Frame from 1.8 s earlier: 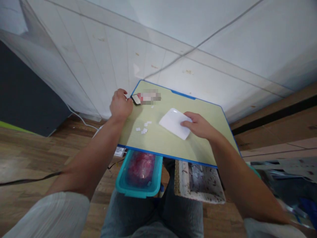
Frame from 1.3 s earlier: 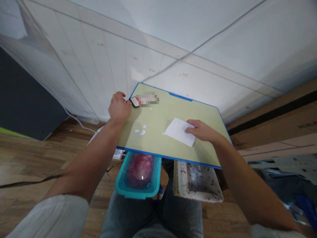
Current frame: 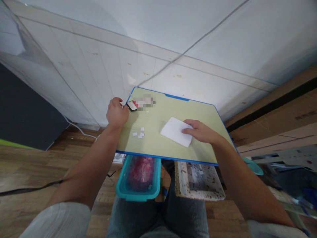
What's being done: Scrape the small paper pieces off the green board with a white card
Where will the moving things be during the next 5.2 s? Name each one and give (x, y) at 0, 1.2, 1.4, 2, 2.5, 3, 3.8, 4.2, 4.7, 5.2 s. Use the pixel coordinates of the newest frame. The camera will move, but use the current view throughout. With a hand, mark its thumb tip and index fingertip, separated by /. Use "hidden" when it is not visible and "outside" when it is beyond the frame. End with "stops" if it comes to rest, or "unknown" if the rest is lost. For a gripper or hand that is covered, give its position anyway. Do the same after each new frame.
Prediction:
white card: (177, 132) (171, 135) (164, 140) (175, 136) (204, 146) (216, 156) (152, 138) (166, 144) (224, 164) (217, 155)
small paper piece: (142, 134) (142, 134) (142, 134) (155, 140) (187, 149) hidden hidden hidden hidden hidden
small paper piece: (140, 136) (140, 136) (140, 136) (140, 136) (140, 136) (140, 136) (147, 146) (151, 150) (195, 157) hidden
right hand: (184, 132)/(183, 131) (177, 135)/(176, 134) (174, 139)/(171, 138) (182, 136)/(181, 135) (210, 146)/(210, 146) (220, 154)/(218, 153) (159, 137)/(157, 136) (172, 143)/(172, 142) (228, 160)/(226, 160) (224, 156)/(221, 155)

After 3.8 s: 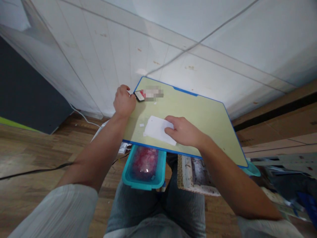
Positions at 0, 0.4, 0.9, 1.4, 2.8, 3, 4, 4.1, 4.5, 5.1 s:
white card: (160, 130) (174, 137) (230, 162) (225, 153) (209, 138) (223, 149) (195, 125) (178, 118) (172, 113) (203, 123)
small paper piece: (154, 138) (157, 142) (201, 153) hidden hidden hidden hidden hidden hidden hidden
right hand: (168, 129)/(166, 128) (181, 136)/(181, 136) (236, 159)/(233, 159) (232, 155)/(228, 153) (216, 139)/(214, 139) (229, 147)/(225, 146) (204, 128)/(199, 127) (188, 118)/(183, 117) (179, 113)/(175, 111) (210, 125)/(207, 124)

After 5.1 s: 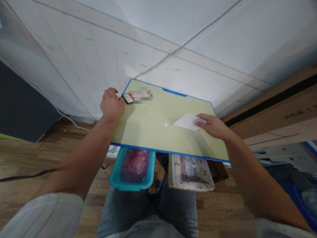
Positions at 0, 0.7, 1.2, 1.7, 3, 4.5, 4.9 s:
white card: (190, 122) (203, 151) (201, 150) (200, 131) (181, 120) (153, 147) (232, 140)
small paper piece: (166, 124) (166, 124) (187, 153) hidden hidden hidden hidden
left hand: (120, 100)/(119, 93) (121, 99)/(118, 93) (122, 99)/(119, 93) (121, 99)/(118, 93) (117, 99)/(116, 92) (98, 144)/(94, 135) (102, 148)/(99, 140)
right hand: (196, 124)/(193, 124) (214, 150)/(208, 150) (214, 149)/(207, 148) (205, 135)/(203, 134) (183, 122)/(183, 121) (162, 147)/(156, 143) (235, 141)/(231, 138)

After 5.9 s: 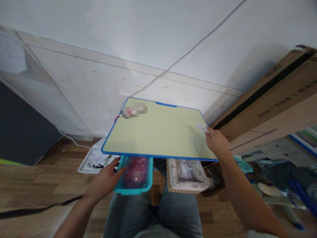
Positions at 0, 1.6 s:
teal plastic tub: (134, 174) (156, 144)
cloth-lined wicker basket: (187, 175) (223, 172)
left hand: (125, 166)/(124, 159) (141, 140)/(140, 143)
right hand: (205, 133)/(204, 129) (241, 175)/(248, 180)

